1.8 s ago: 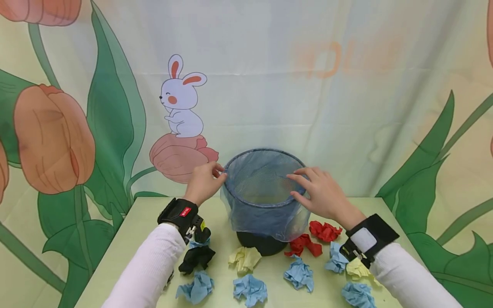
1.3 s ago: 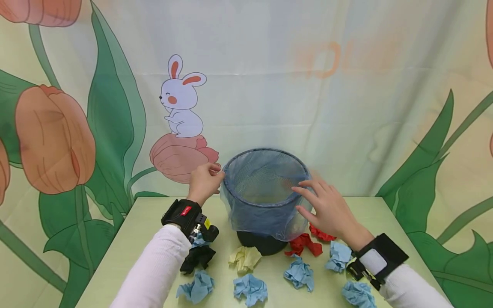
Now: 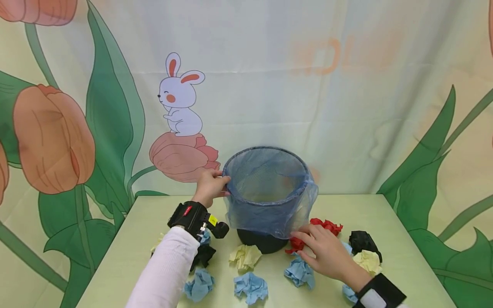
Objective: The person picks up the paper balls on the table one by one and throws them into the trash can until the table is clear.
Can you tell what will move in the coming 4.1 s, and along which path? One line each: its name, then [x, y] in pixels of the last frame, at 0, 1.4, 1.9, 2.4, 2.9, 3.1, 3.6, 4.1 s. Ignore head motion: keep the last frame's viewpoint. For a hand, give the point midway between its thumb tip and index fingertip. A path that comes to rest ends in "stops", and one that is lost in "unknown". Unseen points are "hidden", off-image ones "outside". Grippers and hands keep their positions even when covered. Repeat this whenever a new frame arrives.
light blue crumpled paper ball: [299, 273] [293, 274] [290, 275] [289, 277] [287, 276] [285, 274] [280, 275] [278, 275]
right hand: [284, 234] [275, 258] [275, 261] [275, 265] [276, 263] [275, 263] [269, 262] [265, 262]

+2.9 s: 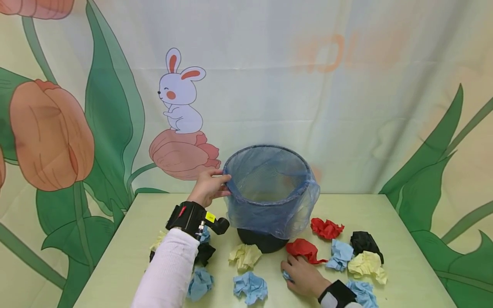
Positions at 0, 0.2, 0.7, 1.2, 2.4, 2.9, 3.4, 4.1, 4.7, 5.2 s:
light blue crumpled paper ball: [287, 275] [285, 274] [281, 275] [278, 276] [271, 257] [267, 243] [265, 229] [264, 200] [264, 176] [268, 164]
right hand: [276, 263] [275, 262] [269, 262] [265, 262] [257, 246] [254, 232] [252, 221] [253, 195] [251, 174] [255, 165]

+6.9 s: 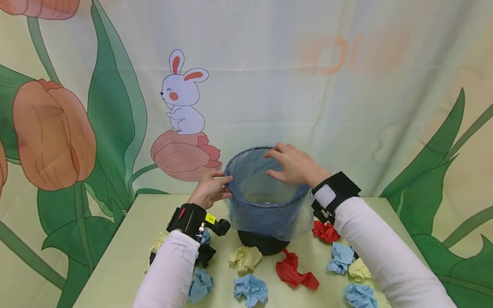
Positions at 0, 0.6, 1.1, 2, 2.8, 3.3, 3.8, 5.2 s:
right hand: [259, 165] [259, 169] [265, 179] [269, 204] [273, 236] [272, 247] [270, 255] [273, 258]

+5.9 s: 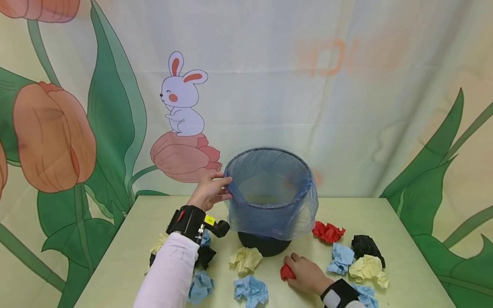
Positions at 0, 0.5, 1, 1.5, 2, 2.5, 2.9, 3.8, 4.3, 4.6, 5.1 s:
red crumpled paper ball: [287, 272] [286, 273] [280, 275] [278, 275] [274, 268] [274, 255] [272, 247] [268, 217] [265, 201] [265, 192] [260, 179]
right hand: [277, 259] [275, 259] [269, 261] [267, 262] [263, 256] [263, 245] [262, 237] [258, 211] [256, 196] [257, 189] [252, 177]

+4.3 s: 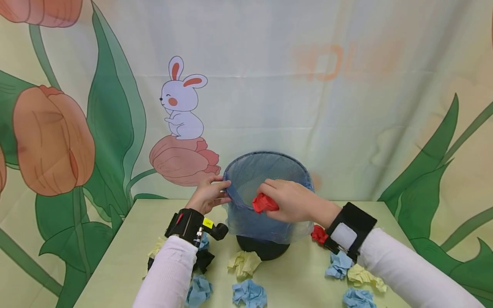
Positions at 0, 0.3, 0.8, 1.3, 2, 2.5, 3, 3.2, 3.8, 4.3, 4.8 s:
red crumpled paper ball: [264, 204] [264, 195] [259, 182] [263, 173] [265, 174] [267, 177] [269, 178] [270, 179] [270, 207] [271, 235] [271, 235]
right hand: [255, 199] [256, 192] [251, 180] [255, 171] [257, 173] [257, 174] [258, 174] [259, 174] [260, 175] [268, 177] [281, 179]

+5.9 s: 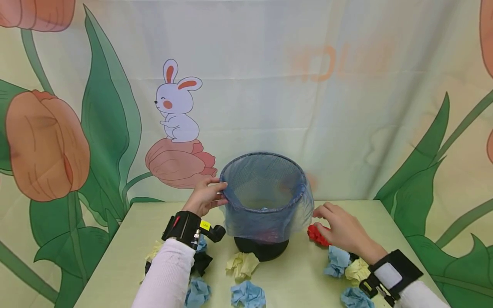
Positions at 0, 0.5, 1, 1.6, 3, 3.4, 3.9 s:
light blue crumpled paper ball: [356, 299] [356, 299] [356, 299] [356, 299] [346, 297] [345, 296] [341, 278]
right hand: [302, 213] [308, 238] [314, 259] [324, 277] [325, 286] [323, 283] [320, 266]

